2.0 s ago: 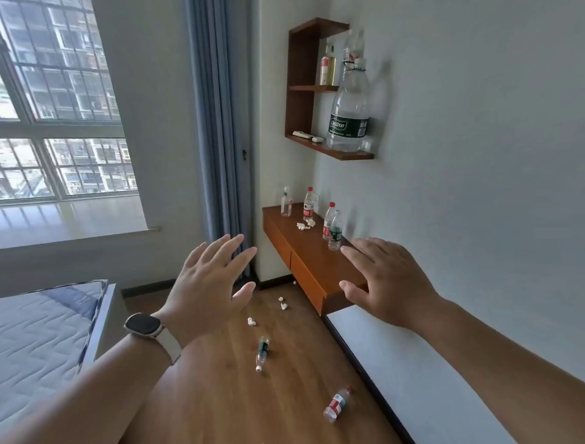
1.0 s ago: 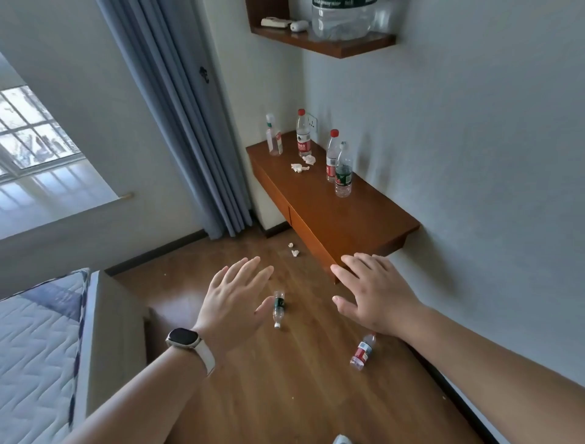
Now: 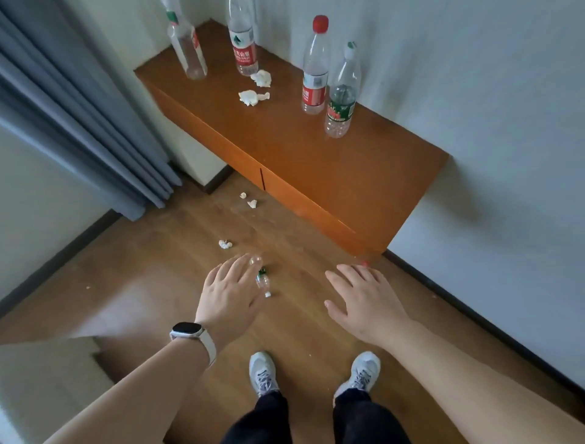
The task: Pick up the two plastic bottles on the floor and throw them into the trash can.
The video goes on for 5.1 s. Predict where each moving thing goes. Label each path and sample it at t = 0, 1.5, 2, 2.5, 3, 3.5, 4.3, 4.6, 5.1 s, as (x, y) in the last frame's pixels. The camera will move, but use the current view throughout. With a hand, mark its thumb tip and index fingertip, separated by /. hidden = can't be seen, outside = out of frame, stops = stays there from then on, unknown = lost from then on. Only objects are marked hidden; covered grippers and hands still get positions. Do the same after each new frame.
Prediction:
clear bottle with dark green label: (262, 276) (262, 272) (281, 271) (269, 282) (266, 264) (488, 175) outside outside outside
red-capped bottle with red label: (365, 267) (363, 281) (338, 281) (316, 283) (328, 257) (545, 188) outside outside outside
left hand: (260, 286)/(257, 266) (270, 278)/(256, 273) (287, 280)/(277, 271) (279, 294)/(263, 282) (286, 291)/(259, 265) (502, 225)/(462, 173) outside outside outside
right hand: (327, 297)/(329, 269) (350, 285)/(365, 277) (332, 289)/(338, 284) (315, 298)/(317, 282) (329, 285)/(332, 253) (573, 237)/outside outside outside outside

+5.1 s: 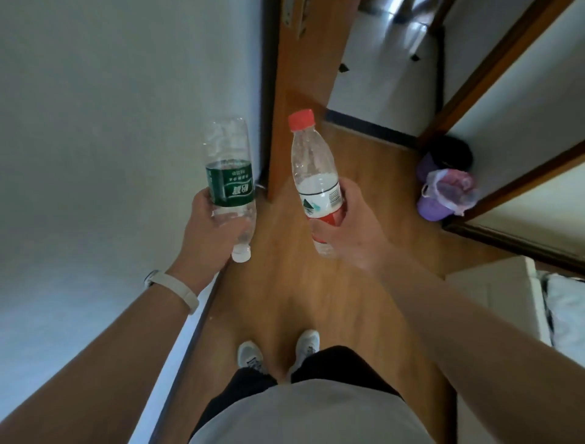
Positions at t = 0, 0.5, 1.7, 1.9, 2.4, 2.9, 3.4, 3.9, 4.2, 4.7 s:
clear bottle with dark green label: (230, 186) (342, 195) (442, 152) (437, 122) (447, 98) (496, 88) (522, 86) (527, 89) (502, 118) (466, 166)
red-capped bottle with red label: (318, 186) (400, 222) (479, 201) (473, 178) (484, 157) (511, 149) (533, 154) (524, 147) (493, 173) (459, 203)
left hand: (251, 221)/(227, 190) (360, 226)/(351, 197) (456, 168)/(459, 148) (446, 134)/(447, 116) (451, 105)/(453, 90) (504, 92)/(509, 78) (529, 87)/(533, 79) (529, 84)/(535, 80) (505, 116)/(508, 112) (463, 167)/(467, 161)
right hand: (309, 222)/(327, 180) (410, 245)/(435, 217) (498, 187)/(521, 180) (485, 154)/(508, 150) (492, 125)/(515, 123) (532, 114)/(550, 116) (551, 115)/(572, 117) (536, 105)/(557, 107) (505, 136)/(519, 143) (462, 178)/(473, 185)

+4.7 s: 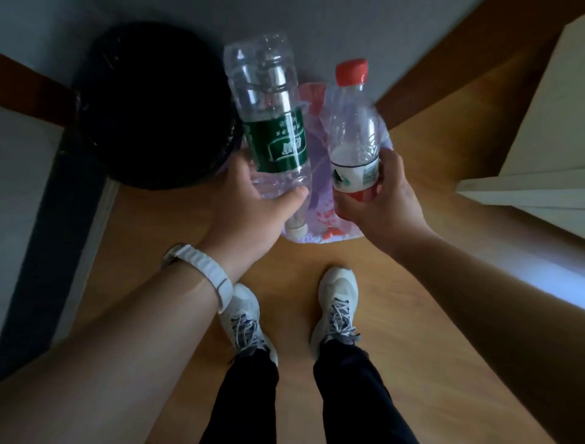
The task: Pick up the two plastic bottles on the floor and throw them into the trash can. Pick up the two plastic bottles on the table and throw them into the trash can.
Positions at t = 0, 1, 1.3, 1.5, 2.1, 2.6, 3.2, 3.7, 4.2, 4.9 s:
clear bottle with dark green label: (274, 139) (279, 181) (279, 181) (279, 181) (279, 181) hidden hidden hidden hidden hidden
red-capped bottle with red label: (355, 151) (312, 169) (312, 169) (312, 169) (312, 169) (312, 169) hidden hidden hidden hidden
left hand: (299, 190)/(273, 159) (290, 202)/(277, 110) unknown
right hand: (334, 195)/(366, 155) (441, 175)/(457, 105) unknown

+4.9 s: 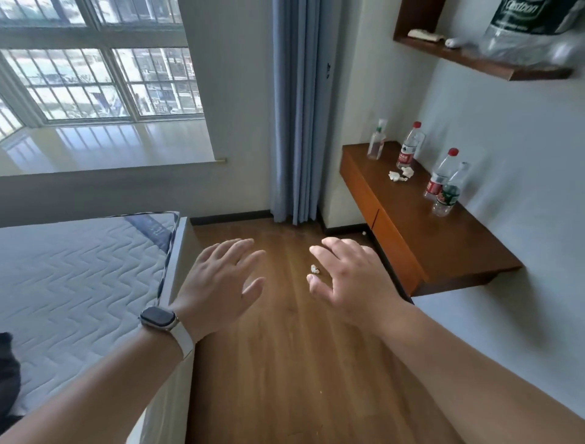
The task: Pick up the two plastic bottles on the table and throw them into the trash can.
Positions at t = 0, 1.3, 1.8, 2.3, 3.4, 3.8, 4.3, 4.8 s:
red-capped bottle with red label: (441, 174) (441, 174) (441, 174) (441, 174) (447, 174) (455, 178) (472, 188) (494, 252)
white-capped bottle with green and orange label: (450, 191) (450, 191) (450, 191) (450, 191) (460, 191) (471, 196) (482, 210) (491, 288)
left hand: (261, 279)/(259, 258) (362, 156)/(366, 154) (408, 160)/(411, 158) (426, 165)/(426, 160) (447, 174)/(453, 168) (458, 177)/(465, 171) (471, 185)/(486, 180) (489, 247)/(512, 247)
right hand: (313, 275)/(318, 254) (401, 162)/(411, 159) (441, 167)/(447, 170) (449, 176)/(464, 177) (450, 179)/(469, 184) (461, 182)/(482, 188) (473, 192)/(496, 201) (483, 262)/(510, 281)

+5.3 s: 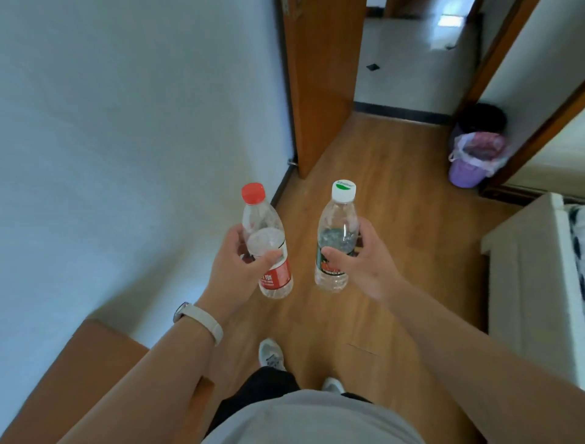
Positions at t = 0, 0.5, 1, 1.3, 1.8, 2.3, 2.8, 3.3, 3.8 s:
red-capped bottle with red label: (267, 243) (295, 163) (335, 133) (380, 111) (457, 76) (469, 49) (484, 14) (498, 8) (535, 1)
white-capped bottle with green and orange label: (336, 237) (358, 182) (393, 153) (432, 139) (504, 109) (515, 85) (515, 50) (529, 49) (554, 50)
left hand: (279, 248)/(259, 227) (305, 170)/(295, 152) (341, 135)/(338, 125) (389, 112)/(382, 104) (465, 78)/(460, 69) (477, 49)/(473, 44) (488, 12)/(489, 6) (503, 8)/outside (537, 2)/outside
right hand: (323, 250)/(339, 223) (339, 182)/(358, 166) (374, 143)/(398, 135) (419, 130)/(440, 121) (497, 96)/(523, 85) (508, 65)/(530, 63) (506, 25)/(530, 25) (523, 25)/(542, 26) (553, 23)/(570, 27)

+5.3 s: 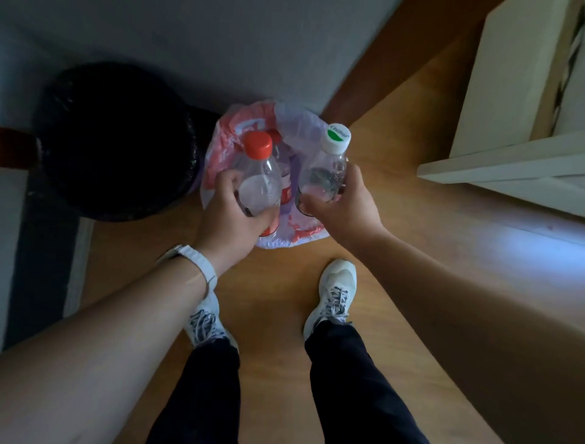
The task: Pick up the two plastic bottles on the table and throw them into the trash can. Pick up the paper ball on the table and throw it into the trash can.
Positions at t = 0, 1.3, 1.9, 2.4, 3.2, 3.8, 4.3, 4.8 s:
red-capped bottle with red label: (259, 185) (275, 189) (275, 189) hidden hidden hidden hidden hidden
white-capped bottle with green and orange label: (324, 174) (299, 166) (299, 166) (299, 166) hidden hidden hidden hidden

